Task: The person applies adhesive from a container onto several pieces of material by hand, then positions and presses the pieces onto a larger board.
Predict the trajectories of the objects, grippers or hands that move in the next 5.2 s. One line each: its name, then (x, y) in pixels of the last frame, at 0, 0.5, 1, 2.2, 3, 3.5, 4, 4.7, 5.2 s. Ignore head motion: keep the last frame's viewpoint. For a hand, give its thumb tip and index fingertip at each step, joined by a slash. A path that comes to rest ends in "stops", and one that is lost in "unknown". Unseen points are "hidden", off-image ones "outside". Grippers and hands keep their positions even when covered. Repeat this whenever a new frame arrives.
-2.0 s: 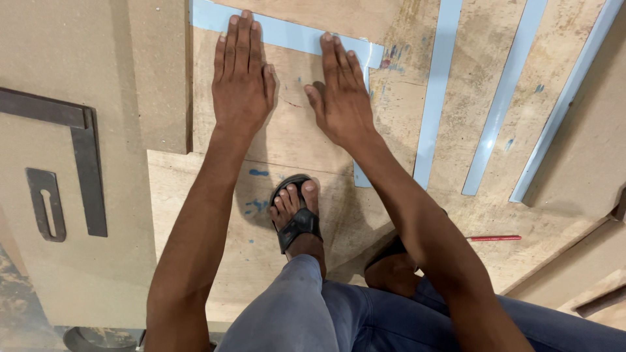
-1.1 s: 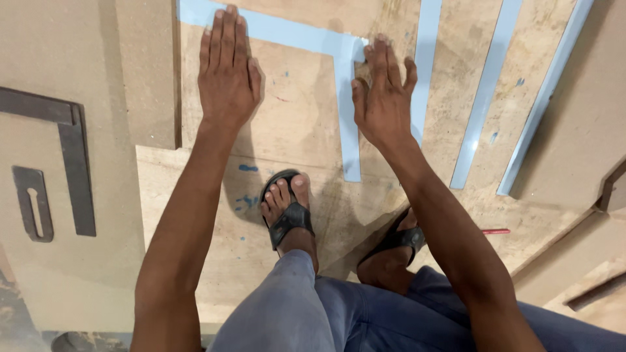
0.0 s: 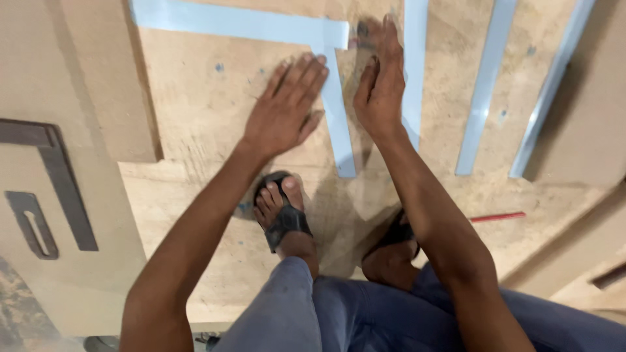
left hand: (324, 109)/(326, 66) (312, 82)/(304, 40) (311, 82)/(304, 43) (216, 53)/(171, 18) (212, 50)/(156, 22) (213, 52)/(158, 24) (287, 73)/(275, 29) (307, 75)/(300, 36) (307, 77)/(301, 40)
right hand: (376, 59)/(391, 24) (348, 65)/(346, 27) (345, 64)/(350, 27) (350, 51)/(372, 11) (350, 52)/(372, 14) (351, 53)/(370, 15) (351, 62)/(353, 26) (342, 59)/(351, 15) (343, 64)/(346, 20)

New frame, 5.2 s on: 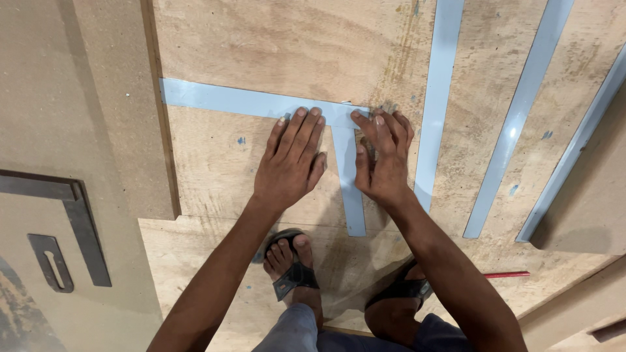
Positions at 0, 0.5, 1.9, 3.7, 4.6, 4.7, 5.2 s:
L-shaped MDF frame piece: (582, 308) (582, 308) (582, 308) (582, 308) (451, 336) (450, 334) (482, 341)
left hand: (323, 153)/(320, 120) (322, 152)/(317, 117) (327, 158)/(324, 146) (623, 174)/outside (583, 240)/(621, 236) (572, 262)/(608, 266) (595, 280)/outside
right hand: (360, 143)/(366, 113) (365, 141)/(386, 114) (414, 168)/(422, 133) unknown

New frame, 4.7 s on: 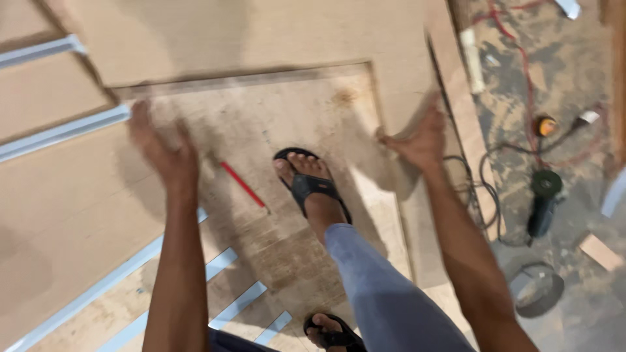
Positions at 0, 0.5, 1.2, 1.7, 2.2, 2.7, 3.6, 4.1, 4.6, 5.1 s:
L-shaped MDF frame piece: (386, 34) (364, 13) (539, 37) (313, 216) (229, 178) (240, 145) (177, 163) stops
flat brown wooden block: outside outside outside outside hidden hidden outside (2, 234) (9, 214) (210, 33)
yellow glue container: hidden hidden outside outside hidden hidden hidden hidden (88, 236) (94, 207)
left hand: (177, 127)/(143, 105) (165, 50)/(113, 33) (530, 312)/(564, 157) outside/(199, 321) (210, 248)/(208, 220) (177, 231)/(191, 231) (41, 221)/(5, 234) (44, 243)/(6, 283) (115, 222)/(65, 281) (136, 202)/(44, 261)
right hand: (384, 139)/(442, 96) (441, 78)/(461, 75) (535, 79)/(522, 36) (393, 241)/(397, 235) (309, 199)/(327, 156) (308, 133)/(311, 104) outside outside (77, 257)/outside (215, 134)/(157, 61)

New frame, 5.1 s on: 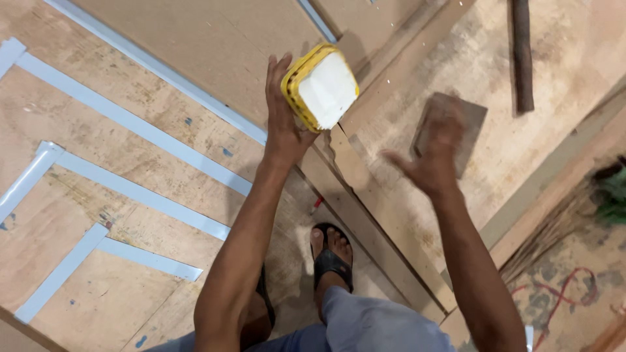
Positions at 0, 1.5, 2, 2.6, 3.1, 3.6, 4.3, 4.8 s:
flat brown wooden block: (455, 135) (444, 123) stops
yellow glue container: (320, 88) (248, 25) (253, 20) (258, 14) (278, 34) (269, 17) (237, 39) (247, 44)
left hand: (336, 119)/(288, 67) (270, 40)/(230, 16) (272, 39)/(235, 15) (278, 35)/(232, 8) (278, 64)/(241, 8) (280, 51)/(222, 2) (257, 61)/(215, 37) (263, 65)/(212, 41)
right hand: (384, 156)/(432, 108) outside outside (384, 48)/(388, 10) (293, 88)/(290, 27) (295, 63)/(288, 26) (378, 46)/(379, 12) (319, 100)/(321, 62)

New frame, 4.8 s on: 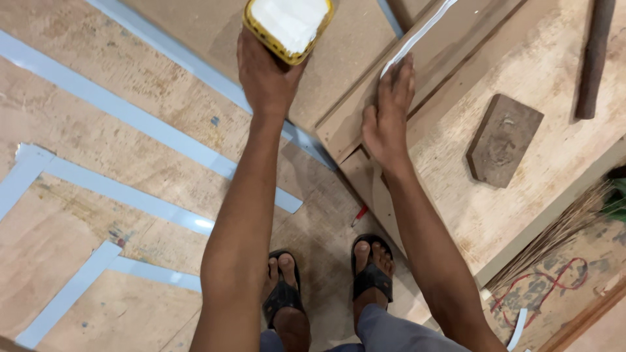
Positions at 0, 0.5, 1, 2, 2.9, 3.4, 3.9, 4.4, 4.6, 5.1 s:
yellow glue container: (289, 23) (291, 36) (369, 57) outside outside outside (344, 26) (374, 52) (372, 40) (297, 41)
left hand: (309, 54)/(250, 19) (308, 47)/(251, 11) (353, 87)/(336, 32) (318, 31)/outside (316, 30)/outside (320, 25)/outside (340, 61)/(306, 3) (372, 91)/(336, 45) (367, 84)/(328, 46) (323, 76)/(256, 52)
right hand: (377, 104)/(388, 59) (313, 172)/(333, 125) (362, 147)/(377, 44) outside (500, 15)/outside (435, 79)/(464, 28) (391, 117)/(398, 57) (402, 146)/(418, 66) (409, 148)/(401, 91) (415, 98)/(423, 59)

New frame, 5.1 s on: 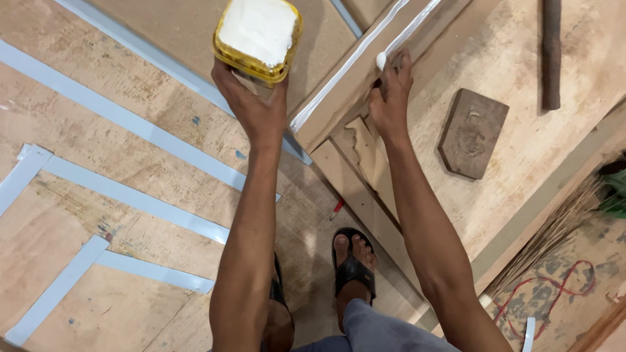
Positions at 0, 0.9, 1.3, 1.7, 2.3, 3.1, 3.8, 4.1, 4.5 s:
yellow glue container: (257, 37) (289, 62) (319, 60) (295, 9) (251, 18) (238, 46) (282, 55) (271, 50) (256, 56)
left hand: (286, 69)/(221, 46) (303, 84)/(242, 48) (322, 89)/(279, 50) (303, 56)/(254, 17) (274, 44)/(232, 14) (271, 76)/(204, 53) (294, 95)/(239, 57) (286, 87)/(232, 53) (282, 84)/(213, 62)
right hand: (380, 92)/(382, 55) (324, 152)/(340, 91) (322, 141)/(338, 70) (379, 102)/(370, 60) outside (336, 87)/(365, 52) (305, 126)/(317, 63) (327, 132)/(318, 82) (347, 107)/(360, 65)

